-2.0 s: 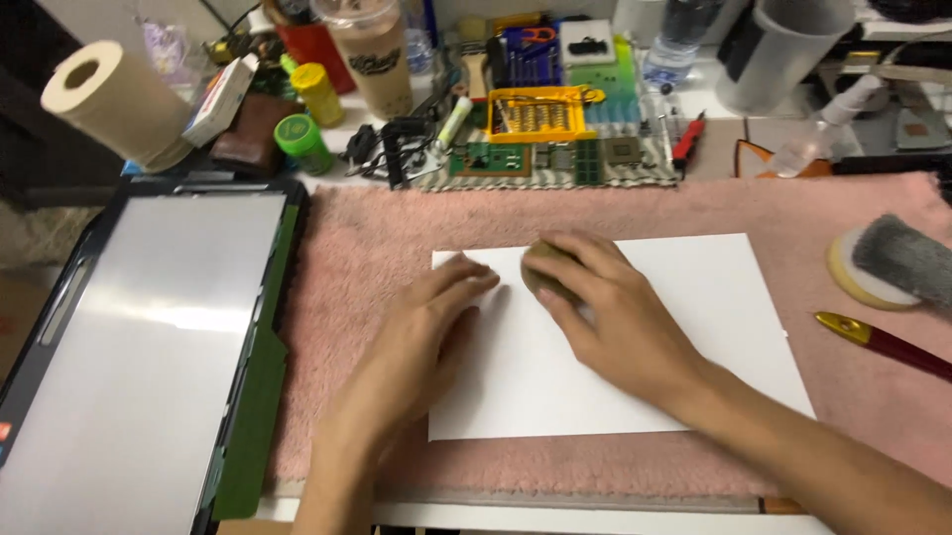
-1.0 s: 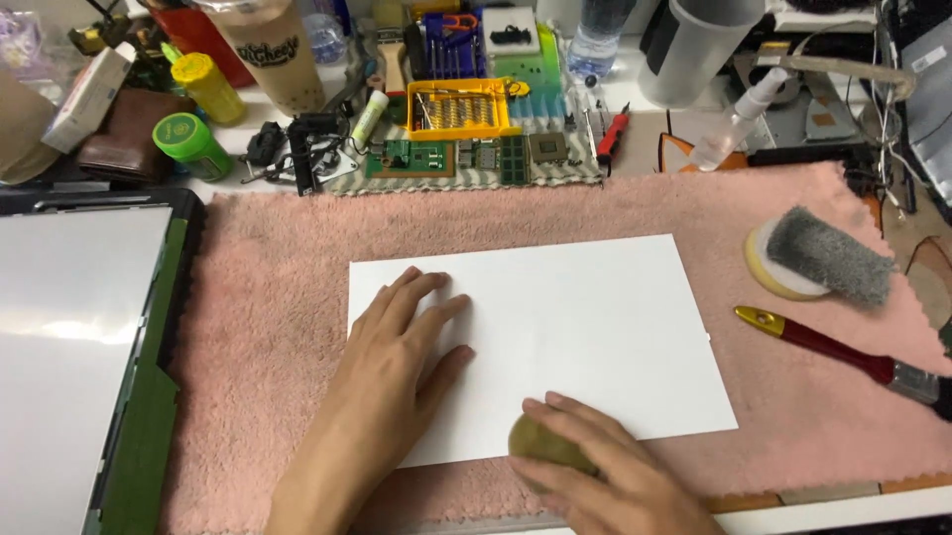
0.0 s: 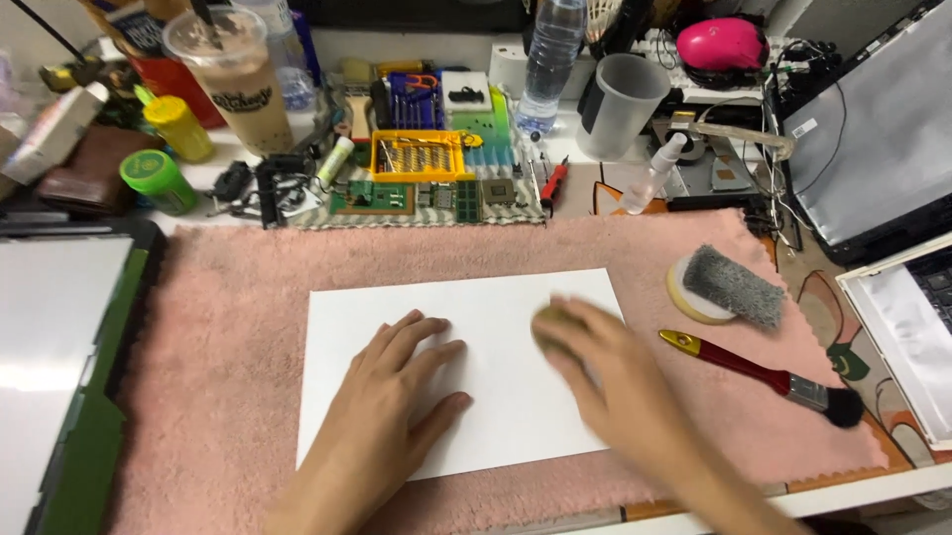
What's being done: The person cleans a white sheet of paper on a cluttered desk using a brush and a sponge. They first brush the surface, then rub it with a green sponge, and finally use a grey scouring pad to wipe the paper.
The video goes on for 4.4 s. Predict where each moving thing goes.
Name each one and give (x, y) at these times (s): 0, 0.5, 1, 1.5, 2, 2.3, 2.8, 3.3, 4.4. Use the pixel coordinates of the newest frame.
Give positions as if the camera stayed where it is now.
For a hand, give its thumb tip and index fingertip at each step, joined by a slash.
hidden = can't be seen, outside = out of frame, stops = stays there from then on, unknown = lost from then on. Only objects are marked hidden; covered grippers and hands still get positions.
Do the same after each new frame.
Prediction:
round olive-green sponge: (561, 331) (589, 293) (650, 400) (462, 414) (329, 465) (329, 460) (402, 451) (561, 415) (320, 426)
left hand: (465, 400)/(460, 349) (462, 401)/(460, 350) (466, 396)/(460, 346) (301, 382)/(293, 391) (281, 392)/(274, 378) (332, 387)/(321, 333) (337, 393)/(320, 322) (323, 395)/(318, 329) (354, 493)/(296, 322)
right hand: (552, 361)/(532, 322) (583, 318)/(566, 284) (640, 433)/(624, 377) (445, 478)/(449, 354) (325, 522)/(294, 452) (302, 514)/(287, 480) (371, 495)/(354, 463) (535, 446)/(514, 422) (306, 466)/(279, 437)

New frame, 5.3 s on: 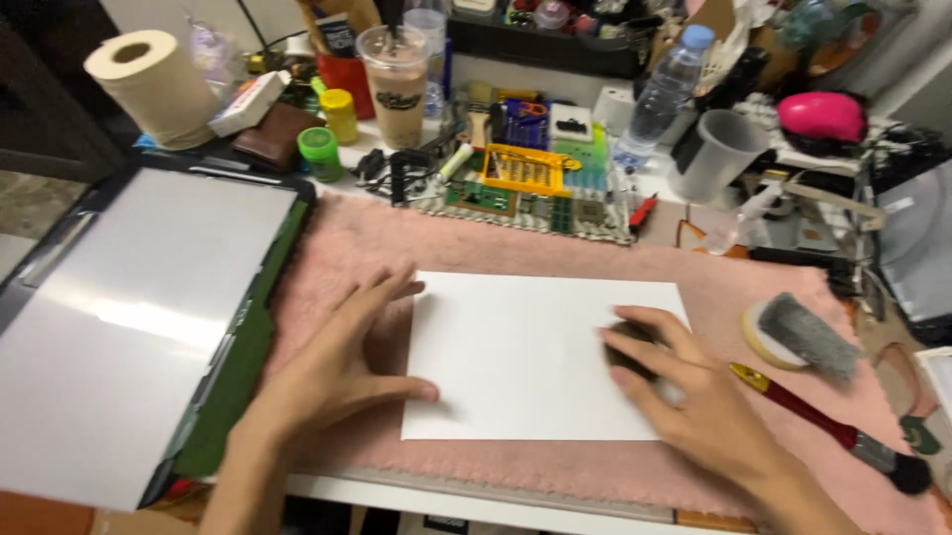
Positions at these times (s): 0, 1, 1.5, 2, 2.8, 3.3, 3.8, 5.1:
white sheet of paper: (550, 357) (550, 357) (550, 357) (550, 357) (550, 357) (537, 345) (529, 353) (520, 339)
round olive-green sponge: (635, 349) (688, 338) (440, 296) (675, 313) (706, 310) (743, 280) (789, 302) (646, 345)
left hand: (436, 404)/(415, 268) (442, 413)/(438, 352) (442, 411)/(428, 350) (429, 419)/(420, 356) (363, 342)/(361, 319) (367, 346)/(366, 319) (354, 323)/(361, 297) (599, 399)/(583, 331)
right hand: (617, 373)/(594, 338) (659, 353)/(642, 327) (423, 315)/(408, 285) (646, 324)/(629, 304) (684, 318)/(678, 297) (803, 248)/(730, 244) (838, 283)/(771, 268) (631, 368)/(614, 322)

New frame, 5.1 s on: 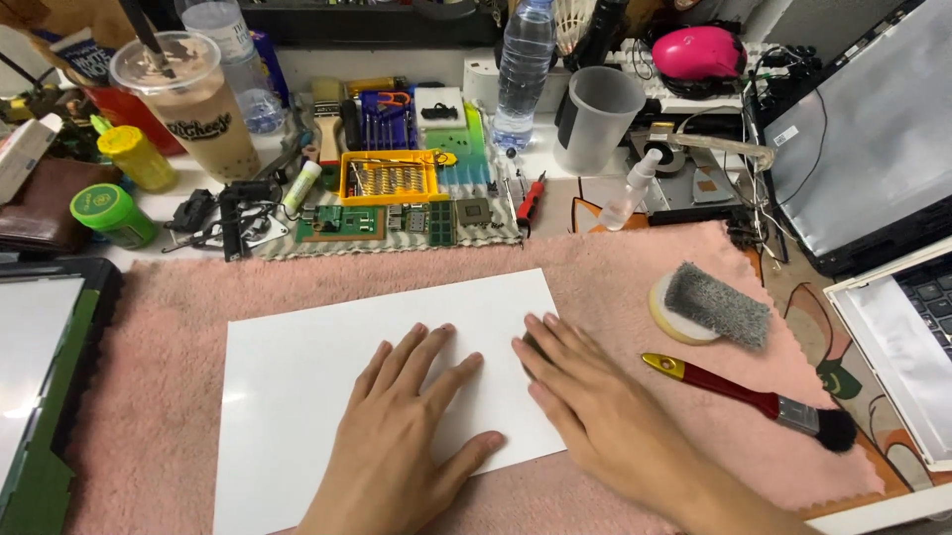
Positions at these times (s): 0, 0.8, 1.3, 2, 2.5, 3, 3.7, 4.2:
round olive-green sponge: (547, 360) (504, 293) (554, 441) (495, 437) (424, 310) (442, 438) (395, 469) (346, 486)
left hand: (505, 437)/(478, 359) (490, 426)/(460, 345) (460, 418)/(425, 355) (406, 427)/(384, 384) (314, 418)/(314, 384) (288, 401)/(297, 372) (278, 404)/(280, 363) (254, 400)/(244, 331)
right hand: (534, 392)/(511, 339) (488, 322)/(474, 281) (538, 487)/(514, 439) (470, 458)/(438, 422) (406, 336)/(385, 305) (414, 474)/(388, 431) (363, 514)/(338, 482) (319, 525)/(288, 498)

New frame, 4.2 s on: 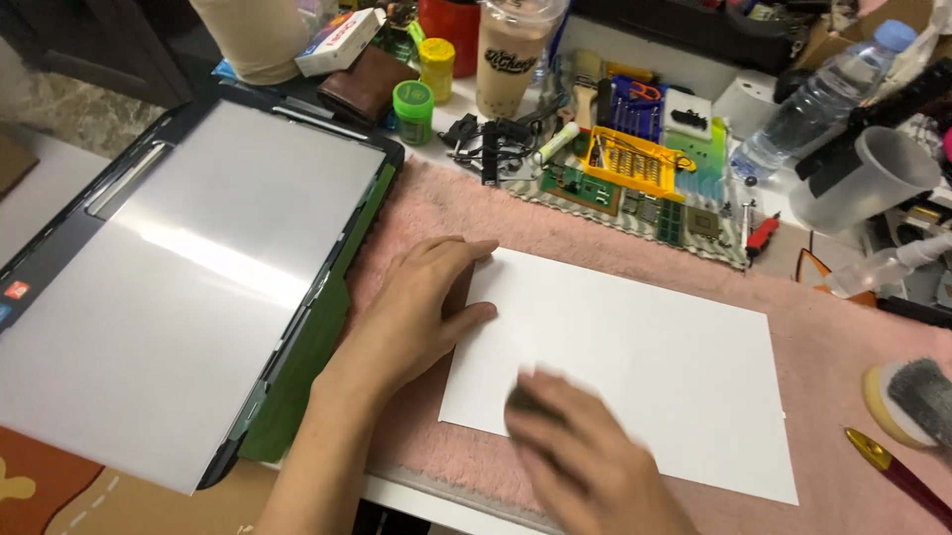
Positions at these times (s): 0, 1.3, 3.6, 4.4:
white sheet of paper: (625, 369) (625, 369) (638, 369) (666, 395)
round olive-green sponge: (538, 419) (488, 429) (816, 298) (816, 298)
grey scouring pad: (925, 401) hidden outside outside
round white and yellow sponge: (898, 404) (898, 404) (898, 404) (915, 386)
left hand: (485, 312)/(495, 251) (476, 280)/(488, 275) (457, 333)/(456, 310) (476, 341)/(473, 302)
right hand: (522, 441)/(505, 406) (470, 464)/(457, 433) outside (871, 409)/(900, 351)

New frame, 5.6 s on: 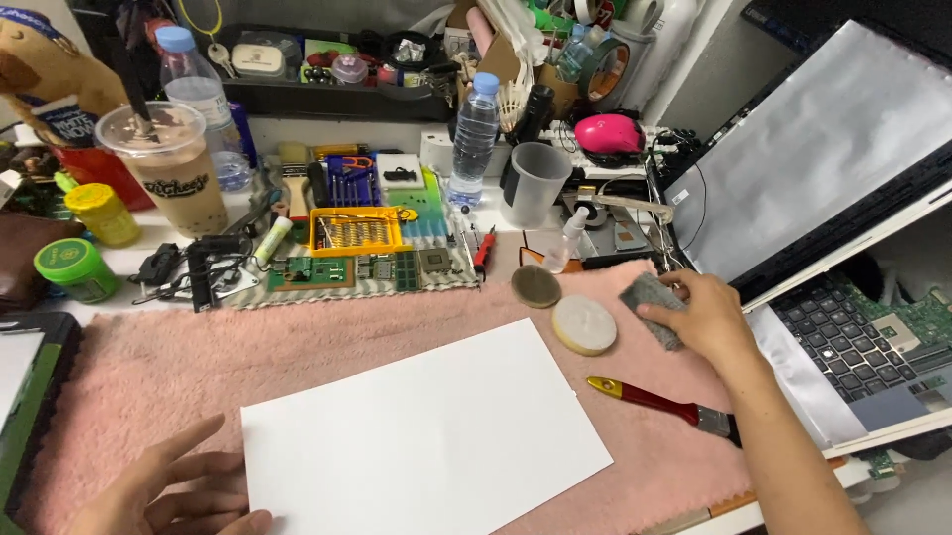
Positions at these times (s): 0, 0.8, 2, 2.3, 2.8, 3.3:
grey scouring pad: (654, 309) (567, 340) (556, 346) (428, 416) (433, 417) (509, 414)
left hand: outside/(219, 424) (268, 470)/(257, 464) (279, 478)/(249, 419) outside/(255, 390) outside/(242, 386) (281, 492)/(282, 415)
right hand: (638, 310)/(659, 282) (556, 311)/(542, 297) (551, 329)/(568, 320) (409, 382)/(417, 372) (429, 401)/(427, 373) (492, 375)/(514, 373)

